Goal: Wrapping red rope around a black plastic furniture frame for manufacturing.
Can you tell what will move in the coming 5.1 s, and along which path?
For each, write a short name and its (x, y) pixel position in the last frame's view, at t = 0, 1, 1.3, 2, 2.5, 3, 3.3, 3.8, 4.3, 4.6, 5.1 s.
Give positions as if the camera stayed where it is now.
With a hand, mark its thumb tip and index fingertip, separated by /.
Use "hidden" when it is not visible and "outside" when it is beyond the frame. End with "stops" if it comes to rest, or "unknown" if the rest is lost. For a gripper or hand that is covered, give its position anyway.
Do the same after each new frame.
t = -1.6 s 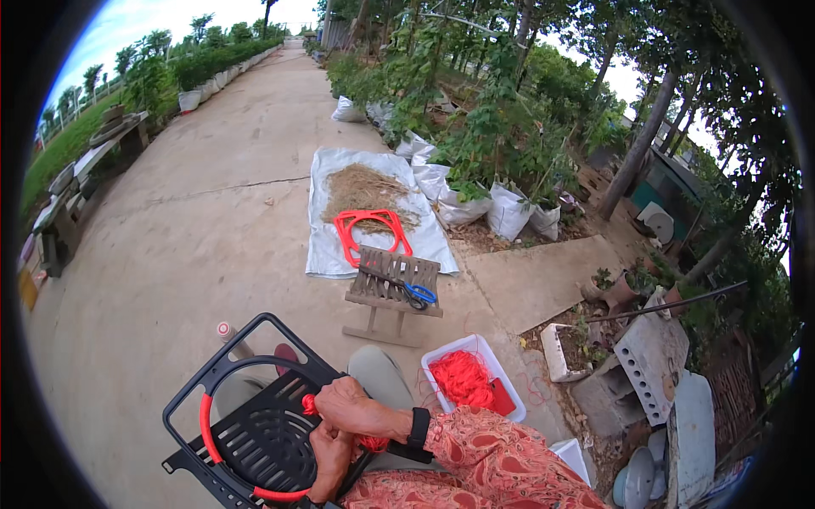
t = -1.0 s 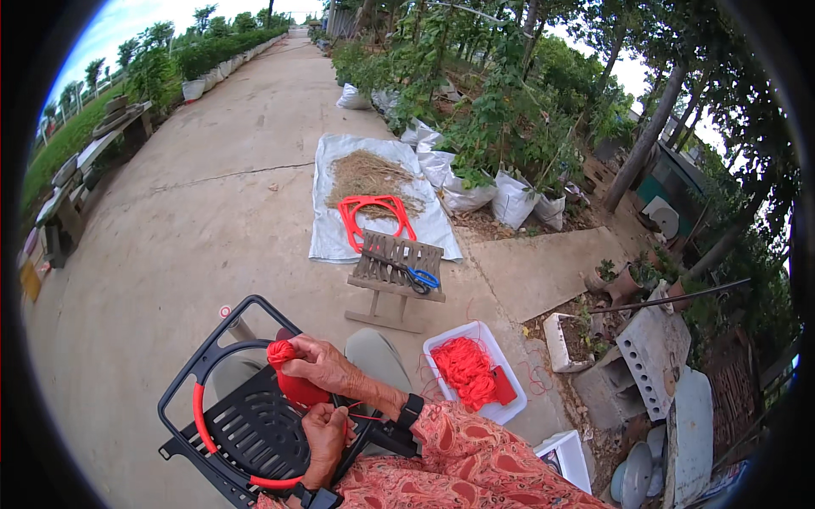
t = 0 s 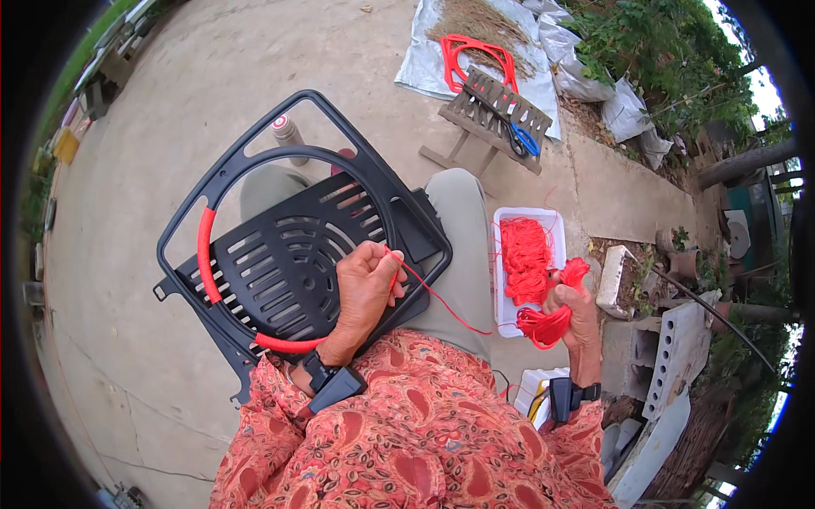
bundle of red rope: (554, 308) (478, 311) (490, 299) (487, 305) (411, 259) (390, 249) (391, 256) (357, 228) (349, 198) (600, 287) (610, 337)
left hand: (398, 251)/(396, 260) (397, 262)/(403, 262) (397, 260)/(404, 262) (411, 265)/(414, 281) (399, 260)/(398, 275) (399, 260)/(398, 278) (401, 260)/(399, 273) (402, 264)/(400, 271) (399, 261)/(399, 278) (392, 256)/(396, 271) (396, 257)/(397, 262)
right hand: (562, 291)/(557, 280) (461, 289)/(463, 291) (477, 282)/(481, 284) (481, 292)/(488, 272) (411, 265)/(412, 239) (409, 251)/(404, 229) (381, 237)/(381, 218) (344, 214)/(344, 199) (352, 175)/(347, 176) (604, 257)/(600, 263) (625, 308)/(623, 314)

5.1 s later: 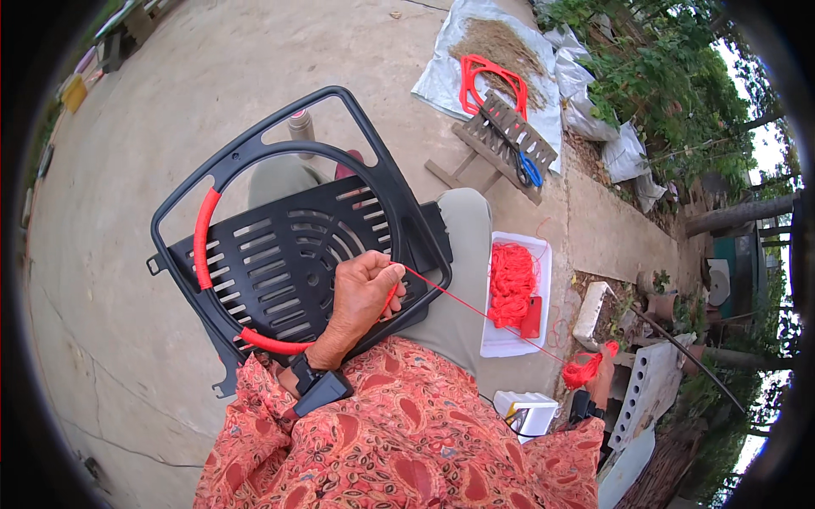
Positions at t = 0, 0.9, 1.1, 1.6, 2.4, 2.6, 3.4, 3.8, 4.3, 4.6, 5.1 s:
black plastic chair frame with ring: (298, 237) (289, 235) (276, 228) (282, 240) (283, 246) (282, 245) (283, 243) (297, 237) (303, 238) (304, 237) (299, 232)
bundle of red rope: (587, 366) (439, 297) (406, 265) (388, 257) (365, 246) (362, 244) (583, 278) (606, 361) (537, 325) (445, 302) (461, 312)
right hand: (604, 340)/(601, 346) (438, 298)/(449, 281) (405, 266)/(413, 239) (409, 260)/(407, 240) (350, 220)/(339, 200) (363, 235)/(351, 199) (596, 246)/(586, 235) (606, 328)/(606, 326) (542, 304)/(543, 294) (430, 291)/(434, 274) (444, 297)/(446, 287)

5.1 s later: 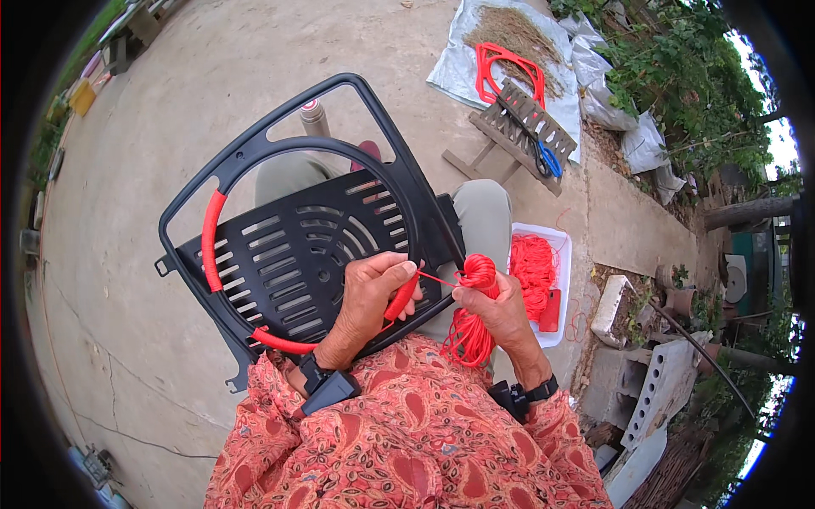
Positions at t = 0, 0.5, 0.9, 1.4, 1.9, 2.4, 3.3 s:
black plastic chair frame with ring: (307, 229) (317, 234) (325, 240) (296, 230) (281, 224) (284, 239) (288, 243)
bundle of red rope: (474, 308) (491, 295) (503, 305) (462, 308) (434, 295) (444, 298) (404, 281)
left hand: (410, 264)/(417, 268) (417, 267)/(425, 281) (424, 278)/(429, 295) (412, 270)/(408, 292) (405, 265)/(388, 281) (394, 264)/(376, 283) (401, 272)/(383, 287)
right hand: (457, 293)/(459, 283) (477, 275)/(480, 270) (492, 284)/(502, 266) (458, 316)/(469, 285) (429, 290)/(444, 278) (439, 293)/(456, 284) (416, 280)/(418, 261)

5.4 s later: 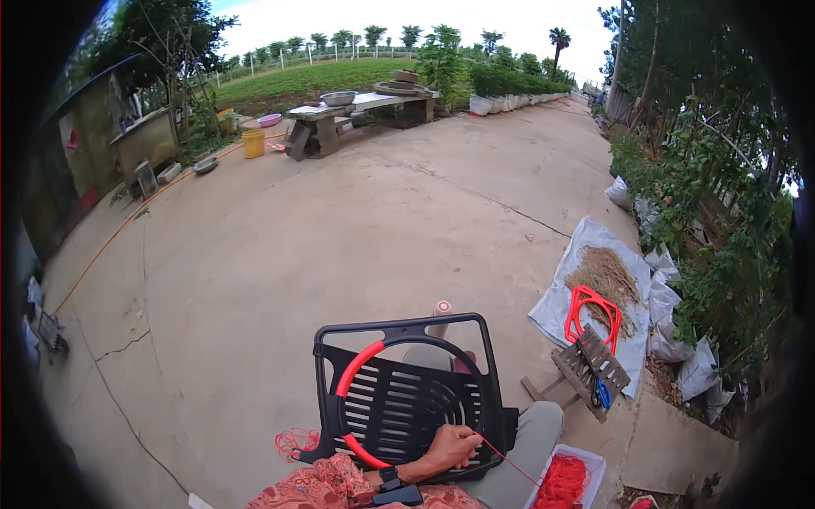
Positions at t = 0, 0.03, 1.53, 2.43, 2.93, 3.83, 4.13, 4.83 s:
black plastic chair frame with ring: (410, 400) (411, 402) (412, 405) (425, 412) (429, 408) (423, 401) (430, 407) (430, 409)
bundle of red rope: (643, 503) (641, 501) hidden (604, 487) (513, 472) (503, 476) (511, 491) (522, 457)
left hand: (480, 437)/(478, 446) (479, 437)/(478, 446) (483, 436)/(481, 448) (489, 447)/(485, 460) (497, 440)/(491, 453) (473, 430)/(480, 446) (477, 441)/(481, 454) (482, 450)/(480, 462)
right hand: (608, 481)/(602, 483) (610, 484)/(604, 486) (612, 431)/(608, 436) (620, 464)/(619, 469) (502, 460)/(507, 455) (496, 463)/(497, 464) (506, 474)/(507, 475) (516, 441)/(522, 438)

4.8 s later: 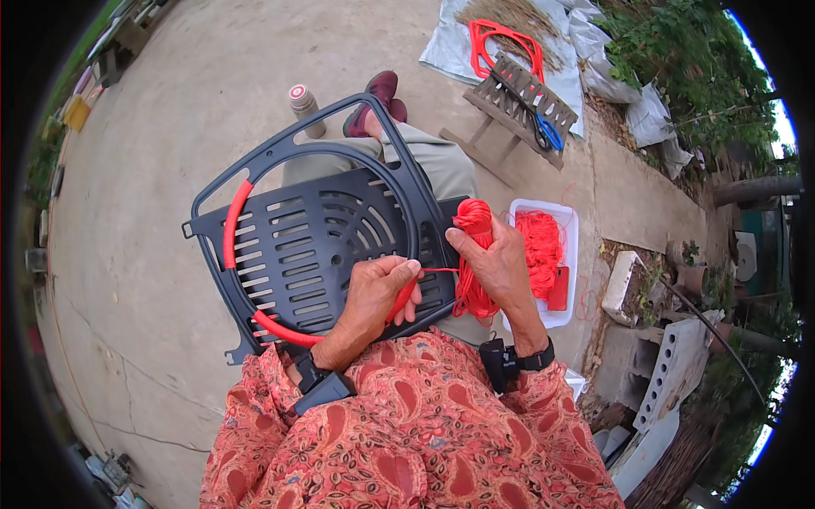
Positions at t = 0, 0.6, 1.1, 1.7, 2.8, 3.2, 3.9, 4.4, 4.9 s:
black plastic chair frame with ring: (318, 235) (321, 243) (316, 238) (314, 239) (337, 192) (332, 201) (307, 195) (329, 212) (334, 207)
bundle of red rope: (474, 255) (454, 260) (443, 297) (443, 288) (454, 253) (452, 279) (415, 244) (423, 261) (432, 252)
left hand: (414, 261)/(420, 278) (412, 279)/(417, 295) (412, 276)/(412, 295) (409, 271)/(411, 289) (437, 242)/(426, 246) (430, 244)/(419, 252) (416, 244)/(409, 256) (427, 250)/(423, 267) (428, 248)/(425, 260)
right hand: (454, 233)/(464, 223) (428, 241)/(431, 232) (429, 293)/(434, 275) (432, 292)/(432, 274) (447, 254)/(464, 242) (453, 276)/(462, 247) (427, 250)/(428, 230) (436, 246)/(440, 233) (411, 232)/(423, 208)

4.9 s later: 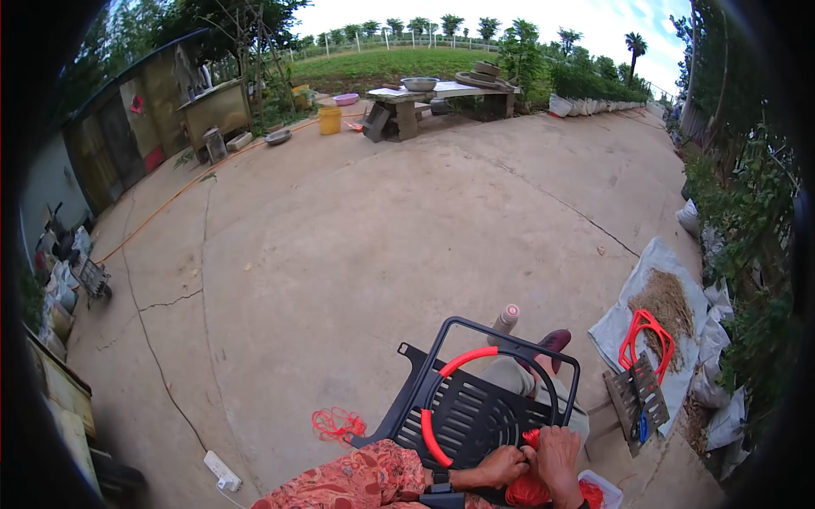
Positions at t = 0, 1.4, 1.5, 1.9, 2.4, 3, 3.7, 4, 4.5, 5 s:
black plastic chair frame with ring: (492, 405) (484, 401) (485, 402) (499, 415) (498, 413) (479, 406) stops
bundle of red rope: (528, 468) outside outside outside outside (529, 475) (518, 476) (523, 470) (508, 439) outside
right hand: (525, 450)/(543, 440) outside outside outside outside/(550, 506) (527, 482)/(541, 476) (524, 449)/(533, 447) (526, 433)/(535, 432) (506, 439)/(517, 423) outside

